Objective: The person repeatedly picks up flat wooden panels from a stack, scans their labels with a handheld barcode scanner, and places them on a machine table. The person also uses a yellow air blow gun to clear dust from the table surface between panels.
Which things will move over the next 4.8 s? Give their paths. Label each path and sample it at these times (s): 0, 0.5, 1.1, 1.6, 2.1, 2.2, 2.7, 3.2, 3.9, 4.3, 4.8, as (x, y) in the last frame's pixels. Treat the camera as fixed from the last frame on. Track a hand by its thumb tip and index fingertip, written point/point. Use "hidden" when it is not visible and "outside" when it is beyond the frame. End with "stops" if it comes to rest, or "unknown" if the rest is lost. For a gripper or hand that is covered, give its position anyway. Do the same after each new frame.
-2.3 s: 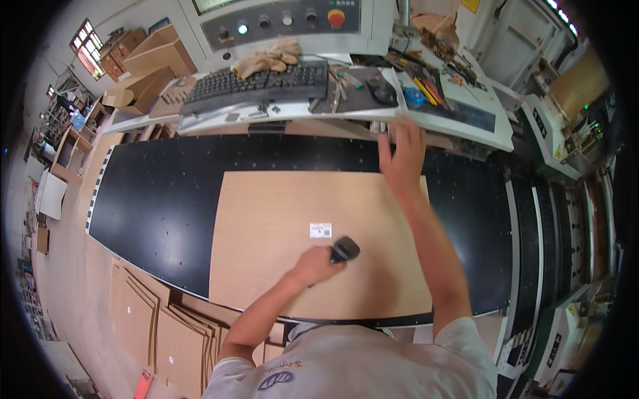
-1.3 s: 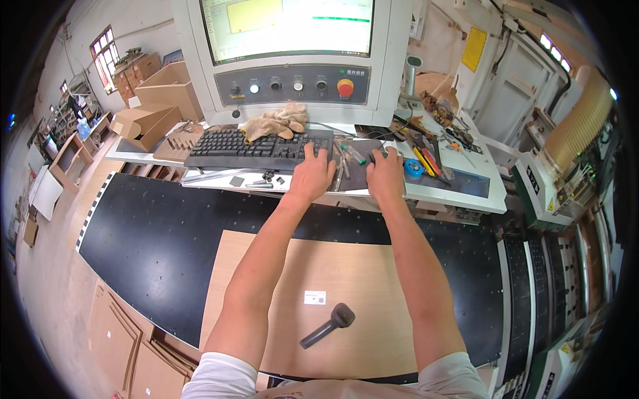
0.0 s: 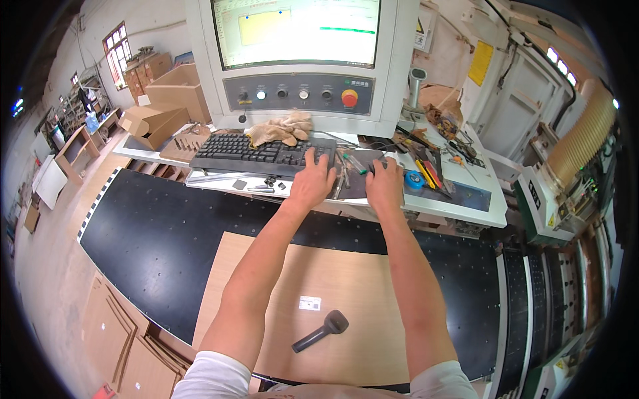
black handheld barcode scanner: (323, 329) (323, 329) (260, 316) (225, 332) (320, 321) (338, 319) (387, 330) (396, 329) (325, 394) outside outside
labelled wooden panel: (308, 309) (308, 309) (318, 316) (337, 303) (415, 286) (428, 284) (467, 280) (471, 285) (455, 288) (503, 299) (503, 299)
left hand: (334, 171)/(324, 161) (314, 308)/(292, 294) (262, 319)/(247, 319) (225, 334)/(213, 329) (315, 328)/(299, 319) (331, 327)/(315, 317) (378, 334)/(378, 329) (391, 331)/(386, 330) (335, 394)/(333, 392) outside outside
right hand: (371, 173)/(377, 160) (352, 312)/(358, 293) (351, 348)/(358, 330) (344, 382)/(354, 356) (355, 348)/(376, 322) (364, 340)/(387, 312) (414, 336)/(434, 307) (421, 335)/(440, 307) (419, 325)/(435, 312) (256, 374)/(255, 361) (204, 381)/(205, 374)

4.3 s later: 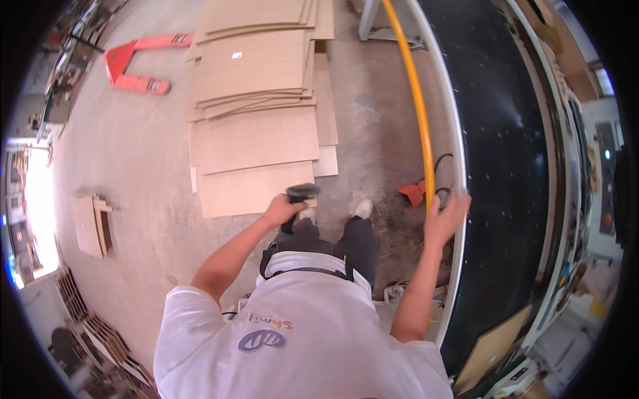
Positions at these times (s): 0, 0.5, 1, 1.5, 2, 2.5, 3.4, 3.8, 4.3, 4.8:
black handheld barcode scanner: (299, 198) (267, 224) (321, 198) (311, 188) (285, 165) (267, 129) (491, 196) (504, 193) (493, 218) (480, 131)
labelled wooden panel: (250, 65) (250, 65) (253, 69) (256, 63) (288, 68) (392, 127) (469, 249) (474, 247) (496, 229) (493, 110)
left hand: (306, 207)/(297, 210) (274, 222)/(275, 227) (332, 196)/(335, 206) (321, 188)/(322, 198) (289, 163)/(293, 167) (262, 122)/(270, 132) (480, 199)/(475, 192) (496, 197)/(491, 189) (489, 223)/(480, 215) (483, 137)/(468, 126)
right hand: (435, 199)/(447, 193) (319, 123)/(325, 121) (299, 94)/(310, 96) (291, 91)/(296, 97) (329, 108)/(327, 108) (427, 239)/(435, 213) (422, 318)/(422, 310) (422, 316)/(424, 312) (426, 287)/(429, 283) outside

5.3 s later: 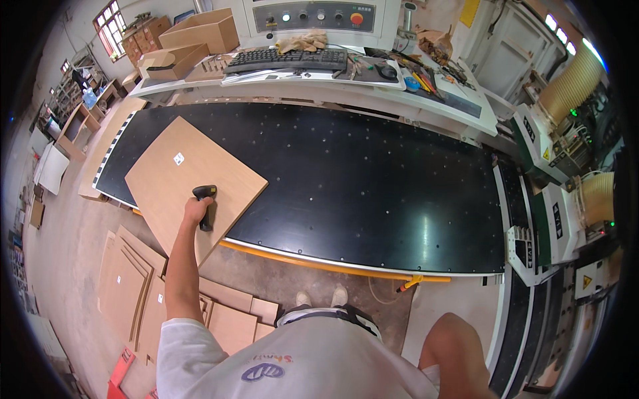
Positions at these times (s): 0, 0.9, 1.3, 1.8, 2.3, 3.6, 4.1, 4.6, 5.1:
black handheld barcode scanner: (206, 200) (198, 205) (206, 204) (214, 203) (216, 203) (202, 280) (215, 249) (314, 208) (289, 233)
labelled wooden panel: (510, 189) (510, 189) (510, 189) (510, 189) (510, 189) (426, 160) (401, 169) (365, 192) (365, 192)
labelled wooden panel: (192, 187) (179, 195) (186, 194) (196, 194) (200, 197) (199, 199) (208, 189) (256, 162) (366, 180)
yellow air blow gun: (411, 282) (416, 281) (482, 299) (373, 275) (383, 264) hidden hidden hidden hidden
left hand: (209, 200)/(203, 206) (201, 200)/(200, 205) (205, 199)/(201, 207) (222, 199)/(213, 208) (218, 198)/(213, 206) (197, 278)/(202, 282) (213, 250)/(221, 255) (316, 213)/(322, 220) (299, 242)/(296, 236)
right hand: (474, 383)/(476, 372) (412, 280)/(411, 281) (485, 299)/(477, 292) (382, 276)/(365, 284) (387, 272)/(381, 283) (412, 159)/(416, 148) (375, 177)/(382, 160) (316, 174)/(312, 175) (457, 205)/(457, 213)

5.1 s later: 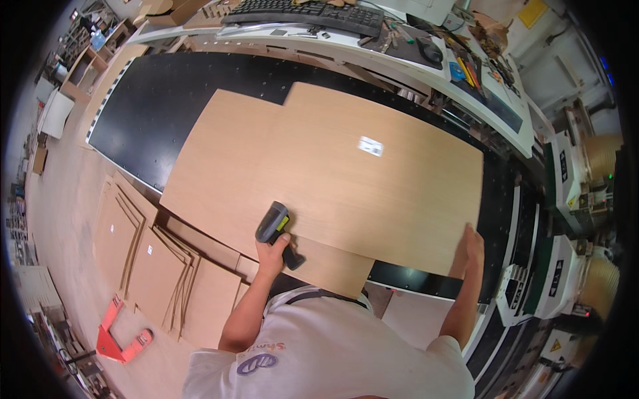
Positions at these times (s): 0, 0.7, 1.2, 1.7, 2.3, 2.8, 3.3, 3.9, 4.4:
black handheld barcode scanner: (277, 230) (190, 154) (224, 170) (236, 158) (233, 142) stops
labelled wooden panel: (235, 170) (257, 169) (263, 166) (214, 142) stops
labelled wooden panel: (379, 180) (424, 198) (442, 213) (413, 190) (428, 165) stops
left hand: (289, 234)/(286, 225) (195, 147)/(198, 157) (225, 163)/(228, 167) (238, 157)/(226, 166) (379, 34)/(369, 23) (381, 38)/(371, 30) (382, 39)/(372, 29) (382, 39)/(371, 31) (382, 32)/(371, 28)
right hand: (469, 225)/(465, 230) (510, 255)/(503, 266) (528, 268)/(520, 277) (507, 241)/(506, 255) (417, 47)/(429, 34) (421, 55)/(426, 44) (421, 55)/(425, 45) (420, 54)/(425, 44) (421, 50)/(433, 35)

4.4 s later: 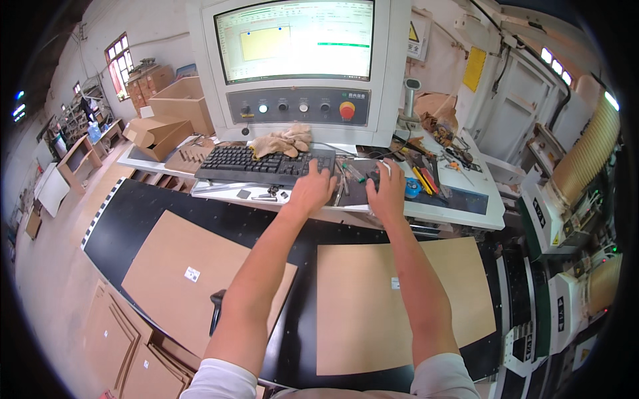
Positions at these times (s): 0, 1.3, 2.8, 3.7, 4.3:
black handheld barcode scanner: (216, 308) (227, 302) (235, 385) outside hidden
labelled wooden panel: (202, 284) (202, 284) (208, 301) outside hidden
labelled wooden panel: (399, 306) (441, 311) (462, 293) (457, 366) hidden
left hand: (336, 179)/(326, 176) (218, 293)/(208, 298) (222, 378)/(218, 383) outside unknown
right hand: (374, 185)/(382, 167) (380, 356)/(404, 327) (434, 338)/(453, 308) (332, 390)/(336, 380) outside

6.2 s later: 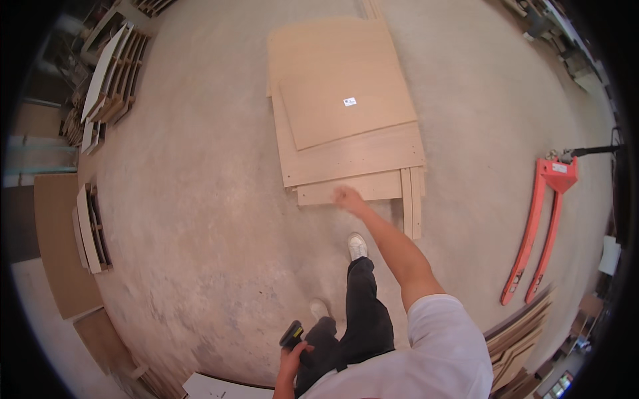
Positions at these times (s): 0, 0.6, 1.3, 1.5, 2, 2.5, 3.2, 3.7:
black handheld barcode scanner: (293, 338) (261, 318) (433, 380) (442, 393) (471, 371) (474, 371) (483, 356) (463, 382)
labelled wooden panel: (477, 386) (477, 386) (477, 386) (477, 386) (477, 386) (478, 385) (472, 390) outside
left hand: (304, 343)/(306, 344) (270, 324)/(264, 316) (427, 385)/(426, 378) (436, 398)/(436, 391) (469, 375)/(467, 371) (471, 375)/(471, 373) (482, 358)/(478, 358) (464, 383)/(461, 381)
right hand: (335, 195)/(335, 187) (374, 346)/(378, 342) outside outside outside outside (452, 398)/(445, 398) outside

